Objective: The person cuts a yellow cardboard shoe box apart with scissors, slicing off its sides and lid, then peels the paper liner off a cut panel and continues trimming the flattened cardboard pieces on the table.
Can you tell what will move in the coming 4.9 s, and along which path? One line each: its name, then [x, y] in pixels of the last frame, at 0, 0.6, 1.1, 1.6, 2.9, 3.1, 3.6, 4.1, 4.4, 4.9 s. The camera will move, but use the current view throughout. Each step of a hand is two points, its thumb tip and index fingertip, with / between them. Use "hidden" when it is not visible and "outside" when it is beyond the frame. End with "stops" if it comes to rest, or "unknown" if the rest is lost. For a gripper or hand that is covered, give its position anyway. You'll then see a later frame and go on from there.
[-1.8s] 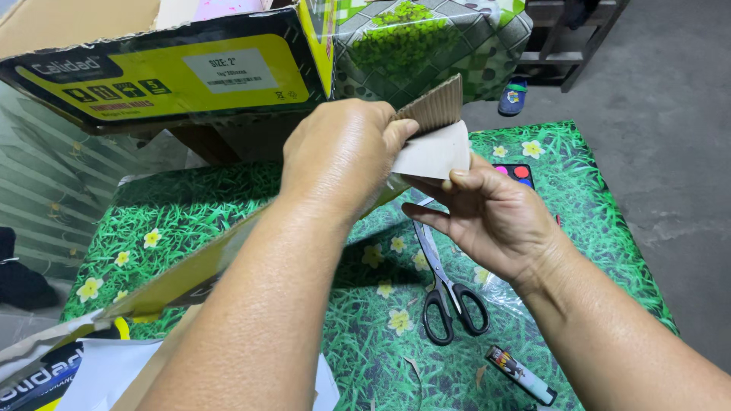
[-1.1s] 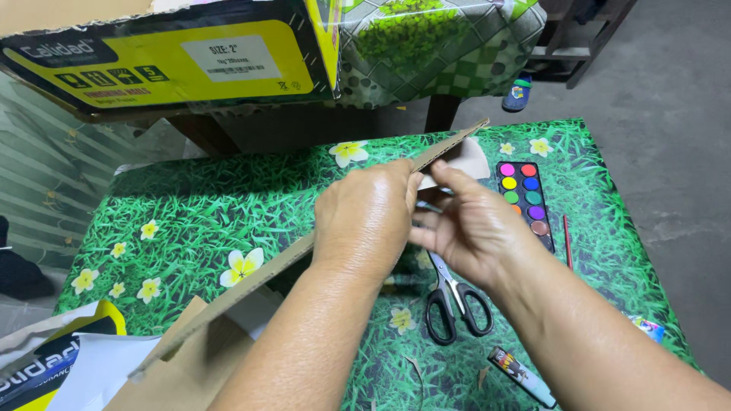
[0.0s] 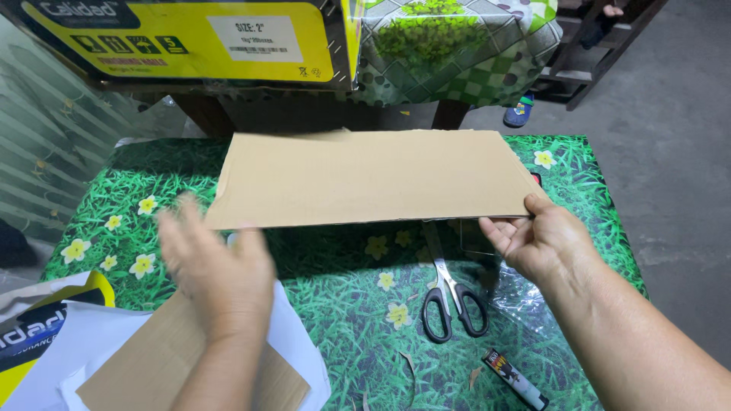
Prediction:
brown corrugated cardboard panel: [371, 177] [403, 181] [357, 197] [357, 198] [350, 205] [349, 203] [344, 204] [340, 205] [344, 205] [417, 66]
paper liner with yellow printed face: hidden hidden hidden hidden [490, 181] [481, 202] [481, 209] [481, 208] [475, 231] [466, 92]
left hand: [246, 219]/[179, 192] [255, 231]/[188, 209] [500, 159]/[473, 130] [505, 147]/[455, 101] [487, 122]/[484, 122] [497, 114]/[503, 101] [496, 137]/[497, 129] [522, 98]/[516, 68] [549, 72]/[537, 59] [431, 75]/[424, 34]
right hand: [532, 193]/[508, 185] [539, 168]/[520, 162] [537, 117]/[495, 117] [499, 134]/[489, 118] [482, 126]/[476, 115] [484, 134]/[477, 130] [481, 119]/[467, 115] [481, 99]/[462, 101] [486, 115]/[460, 108] [447, 97]/[424, 92]

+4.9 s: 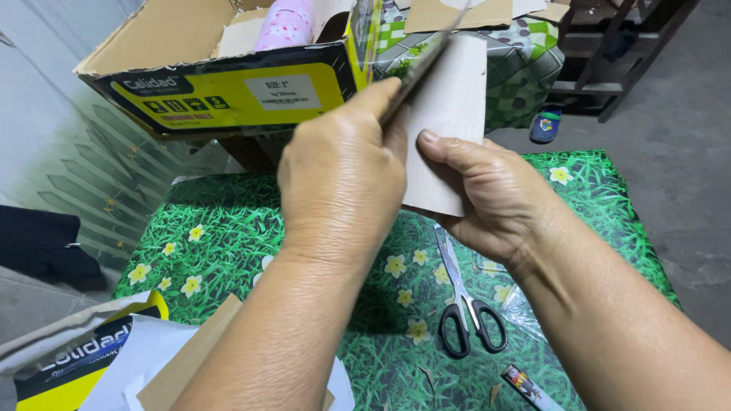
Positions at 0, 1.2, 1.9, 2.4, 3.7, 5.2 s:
brown corrugated cardboard panel: [394, 108] [325, 159] [317, 179] [311, 147] [298, 147] [214, 181]
paper liner with yellow printed face: [445, 126] [402, 165] [382, 160] [374, 117] [361, 143] [462, 165]
left hand: [403, 118]/[395, 82] [301, 101]/[319, 116] [296, 124]/[319, 131] [323, 159]/[329, 155] [307, 155]/[321, 153] [146, 171]/[153, 160]
right hand: [425, 132]/[408, 128] [416, 100]/[384, 112] [385, 136]/[364, 131] [349, 162]/[339, 189] [345, 206]/[339, 214] [525, 136]/[503, 148]

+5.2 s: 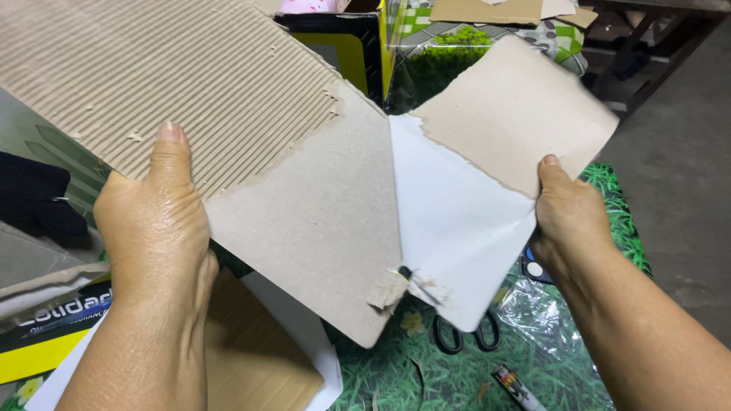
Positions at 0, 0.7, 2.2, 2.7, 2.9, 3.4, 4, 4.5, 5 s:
brown corrugated cardboard panel: [234, 148] [227, 201] [187, 296] [287, 297] [323, 288] [353, 244] [352, 266] [344, 273] [344, 257]
paper liner with yellow printed face: [485, 171] [433, 192] [309, 188] [209, 247] stops
black-handled scissors: [463, 325] [463, 325] [463, 325] [463, 325] [439, 305] [447, 299] [510, 301] [512, 309] [503, 321]
left hand: [168, 127]/[173, 117] [250, 232]/[263, 226] [92, 332]/[135, 305] [214, 320]/[254, 301] [268, 310]/[294, 294] [326, 298]/[359, 252] [297, 324]/[326, 278] [398, 326]/[410, 326] [400, 295]/[403, 300]
right hand: [549, 152]/[522, 160] [462, 196]/[439, 205] [269, 280]/[275, 287] [419, 293]/[436, 300] [429, 320]/[459, 312] [452, 326]/[472, 291] [517, 322]/[507, 305] [523, 317]/[513, 322] [506, 333]/[497, 332]

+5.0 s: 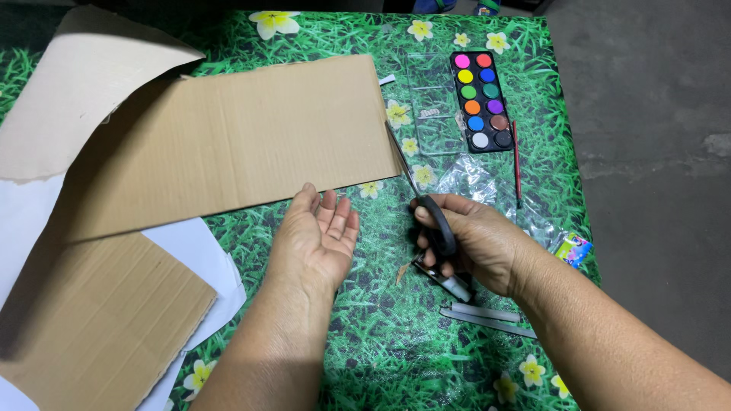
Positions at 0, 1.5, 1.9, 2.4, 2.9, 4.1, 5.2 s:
brown corrugated cardboard panel: [234, 148] [234, 135] [247, 118] [211, 167] [220, 173] [220, 171] [221, 180]
black-handled scissors: [419, 199] [408, 159] [419, 168] [442, 170] [426, 209] [396, 203] [381, 202]
left hand: [309, 186]/[317, 192] [304, 188]/[314, 187] [301, 161]/[315, 170] [291, 165]/[307, 174] [292, 188]/[305, 199] [316, 169]/[334, 180] [327, 171]/[340, 176]
right hand: [421, 210]/[415, 212] [414, 192]/[411, 190] [413, 199]/[413, 203] [416, 202]/[422, 206] [403, 230]/[408, 228] [396, 226]/[396, 225] [390, 226]/[393, 231]

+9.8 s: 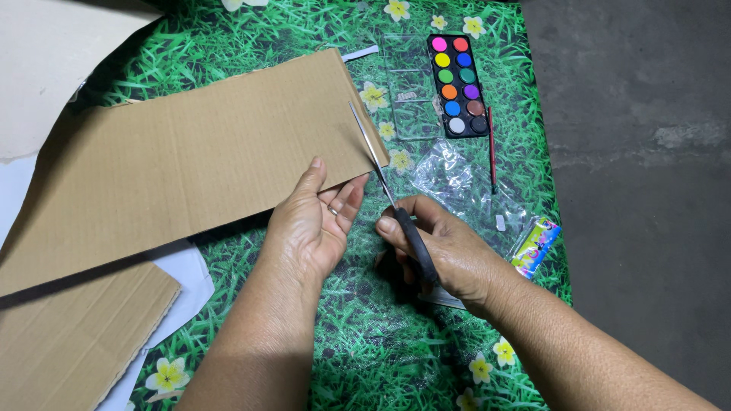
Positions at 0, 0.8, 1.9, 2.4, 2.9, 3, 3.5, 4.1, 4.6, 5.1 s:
brown corrugated cardboard panel: [185, 163] [186, 163] [182, 167] [198, 170] [197, 174] [206, 173] [208, 173] [207, 172] [211, 179] [213, 176]
black-handled scissors: [395, 208] [396, 210] [396, 193] [400, 176] [400, 181] [405, 167] [405, 160] [405, 163] [409, 150] [407, 130]
left hand: [317, 160]/[331, 164] [317, 159]/[330, 162] [322, 160]/[336, 163] [336, 167]/[352, 169] [338, 172]/[355, 175] [346, 177]/[363, 180] [351, 176]/[371, 181] [353, 179]/[372, 185] [360, 185]/[380, 186] [364, 186]/[385, 189]
right hand: [381, 221]/[385, 223] [381, 223]/[385, 226] [385, 204]/[403, 223] [387, 184]/[402, 207] [387, 185]/[398, 213] [391, 169]/[391, 207] [387, 162]/[395, 195] [385, 163]/[397, 193] [386, 152]/[400, 177] [388, 127]/[388, 156]

